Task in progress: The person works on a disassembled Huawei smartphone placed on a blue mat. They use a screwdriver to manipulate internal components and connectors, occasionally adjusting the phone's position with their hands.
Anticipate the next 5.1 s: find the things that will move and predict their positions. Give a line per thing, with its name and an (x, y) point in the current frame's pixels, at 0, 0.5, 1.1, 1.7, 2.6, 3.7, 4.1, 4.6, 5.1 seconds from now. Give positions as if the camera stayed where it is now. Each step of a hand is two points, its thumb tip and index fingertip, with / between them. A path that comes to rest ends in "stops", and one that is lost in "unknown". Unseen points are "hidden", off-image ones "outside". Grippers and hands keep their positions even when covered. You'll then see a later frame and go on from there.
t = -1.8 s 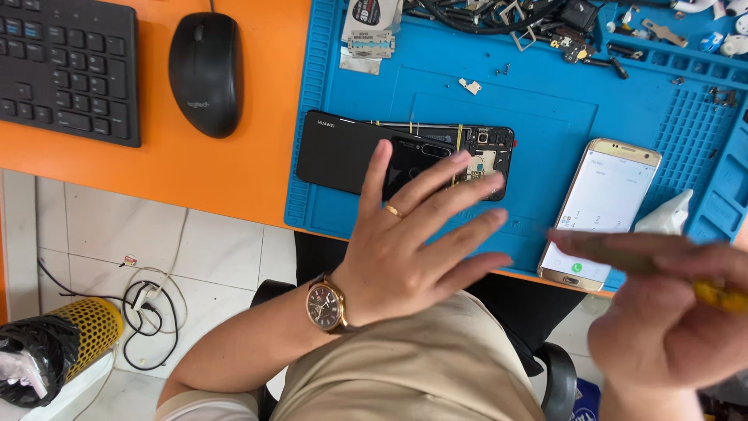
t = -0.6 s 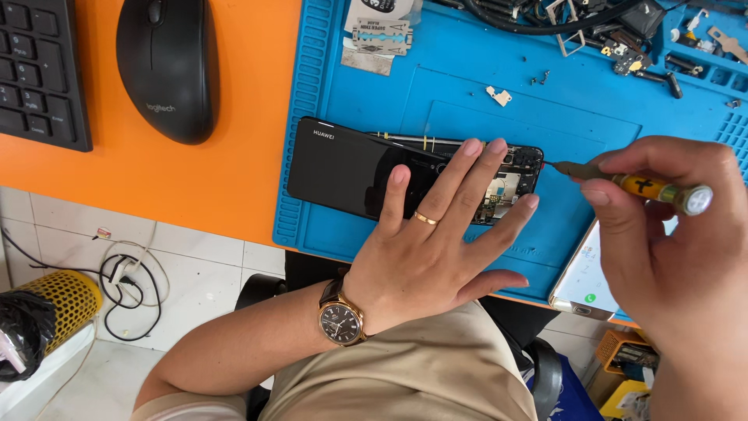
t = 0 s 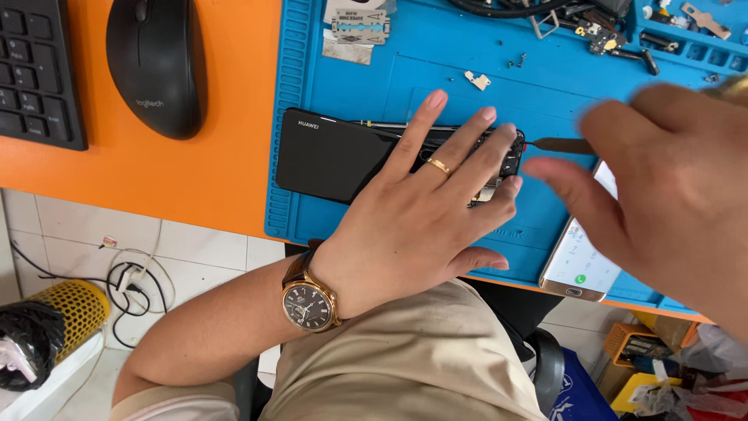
yellow and olive precision screwdriver: (584, 146) (563, 142) (575, 141) (587, 140) hidden outside outside outside (673, 278)
left hand: (504, 261)/(507, 188) (510, 259)/(514, 186) (541, 274)/(518, 177) (541, 268)/(522, 175) (551, 265)/(535, 171) (536, 256)/(508, 182) (535, 253)/(498, 188) (546, 252)/(514, 181) (556, 281)/(537, 193)
right hand: (547, 175)/(583, 136) (537, 152)/(603, 136) (533, 154)/(604, 157) (547, 149)/(586, 137) (601, 155)/(587, 79) outside outside outside (659, 250)/(657, 256)

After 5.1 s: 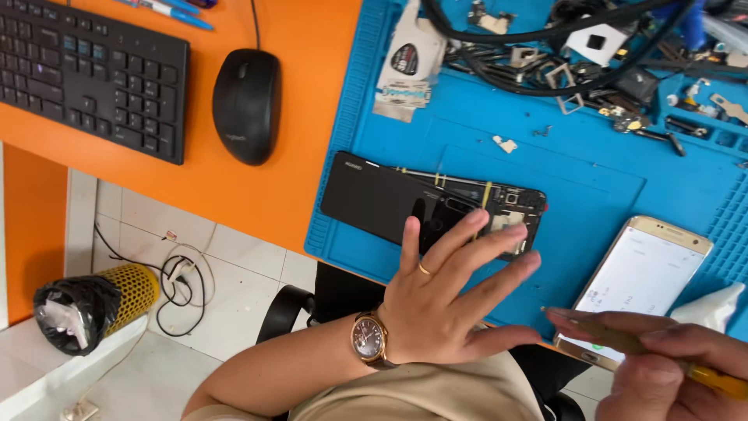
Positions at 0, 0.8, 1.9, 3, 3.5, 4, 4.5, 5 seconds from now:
yellow and olive precision screwdriver: (666, 363) (616, 379) (623, 203) (564, 205) (569, 198) (637, 225) (698, 249) (623, 379)
left hand: (546, 343)/(535, 258) (505, 317)/(508, 318) (517, 305)/(499, 302) (519, 297)/(500, 301) (516, 300)/(494, 300) (518, 296)/(499, 299) (527, 319)/(500, 311) (528, 338)/(501, 321)
right hand: (652, 333)/(656, 338) (593, 357)/(611, 353) (584, 194)/(609, 184) (547, 230)/(548, 182) (550, 218)/(602, 206) (552, 205)/(616, 209) (674, 280)/(682, 258) (595, 362)/(609, 351)

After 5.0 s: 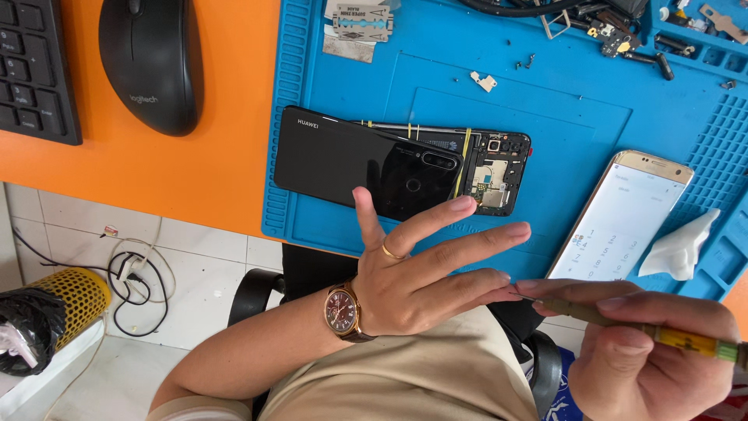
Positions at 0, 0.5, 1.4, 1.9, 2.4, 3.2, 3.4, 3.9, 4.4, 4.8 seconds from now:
yellow and olive precision screwdriver: (637, 330) (621, 326) (614, 142) (591, 144) (555, 155) (553, 141) (607, 130) (567, 59) (565, 63) (596, 62)
left hand: (530, 298)/(498, 284) (532, 292)/(486, 288) (511, 322)/(489, 294) (487, 290)/(487, 290) (528, 280)/(518, 203) (517, 267)/(510, 211) stops
right hand: (610, 317)/(616, 301) (583, 307)/(597, 297) (578, 143)/(582, 123) (549, 147)/(568, 122) (520, 170)/(537, 136) (519, 154)/(555, 138) (556, 137)/(570, 118) (530, 65)/(564, 40) (523, 74)/(556, 42) (555, 61)/(579, 43)

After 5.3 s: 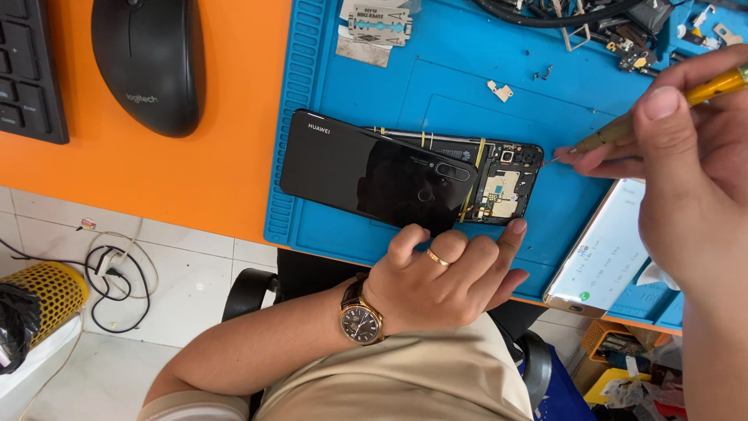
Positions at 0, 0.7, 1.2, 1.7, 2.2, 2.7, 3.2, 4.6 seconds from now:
yellow and olive precision screwdriver: (666, 111) (653, 124) (665, 233) (632, 345) (630, 344) (626, 336) (676, 180) hidden
disassembled black Huawei smartphone: (411, 174) (411, 174) (411, 174) (411, 174) (411, 174) (411, 174) (411, 174) (427, 192)
left hand: (526, 275)/(518, 227) (525, 275)/(516, 227) (521, 283)/(518, 236) (510, 286)/(516, 274) (493, 279)/(516, 280) (509, 287)/(514, 279) (544, 277)/(533, 209) (525, 153)/(482, 161)
right hand: (647, 98)/(650, 91) (610, 127)/(624, 112) (644, 228)/(642, 219) (608, 333)/(627, 322) (602, 332)/(617, 320) (594, 324)/(609, 305) (645, 175)/(652, 152) (536, 175)/(624, 195)

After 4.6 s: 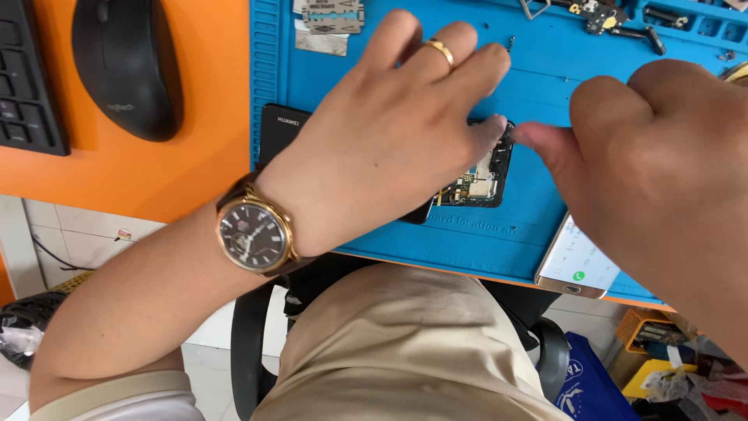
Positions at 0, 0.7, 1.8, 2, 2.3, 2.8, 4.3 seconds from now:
yellow and olive precision screwdriver: hidden (706, 211) (518, 218) (513, 220) (572, 218) (519, 224) (521, 219)
disassembled black Huawei smartphone: (403, 170) (392, 156) (393, 161) (393, 160) (392, 158) (383, 156) (396, 157)
left hand: (494, 118)/(451, 131) (510, 268)/(503, 169) (500, 278)/(493, 201) (494, 275)/(489, 199) (474, 256)/(470, 202) (473, 198)/(469, 187) (512, 216)/(462, 157)
right hand: (522, 144)/(615, 155) (662, 204)/(656, 193) (545, 215)/(499, 175) (544, 218)/(501, 174) (536, 236)/(539, 175) (551, 202)/(508, 176) (525, 219)/(511, 179)

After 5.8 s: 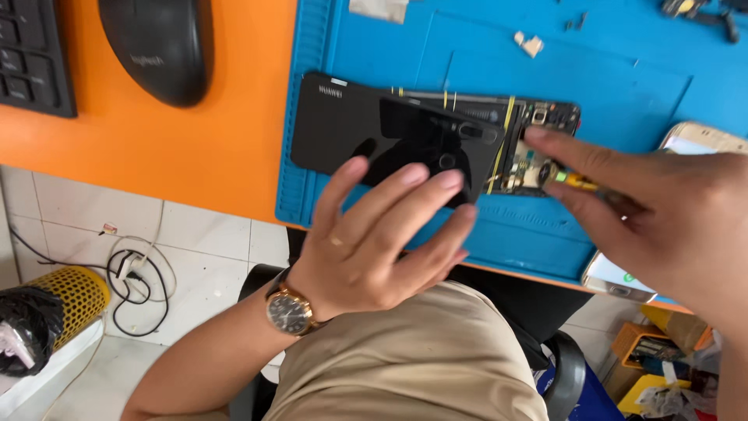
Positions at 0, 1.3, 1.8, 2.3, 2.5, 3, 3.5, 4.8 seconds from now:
yellow and olive precision screwdriver: (602, 191) (595, 208) (573, 245) (579, 240) (685, 221) (665, 310) (569, 290) (573, 245)
left hand: (466, 251)/(476, 209) (501, 258)/(503, 197) (502, 247)/(505, 189) (500, 235)/(499, 195) (498, 242)/(503, 191) (505, 255)/(518, 192) (505, 260)/(523, 195) (541, 247)/(515, 229)
right hand: (560, 196)/(535, 129) (560, 209)/(542, 148) (563, 237)/(532, 197) (559, 241)/(534, 203) (638, 212)/(614, 204) (620, 267)/(607, 248) (560, 275)/(536, 212) (571, 258)/(551, 187)

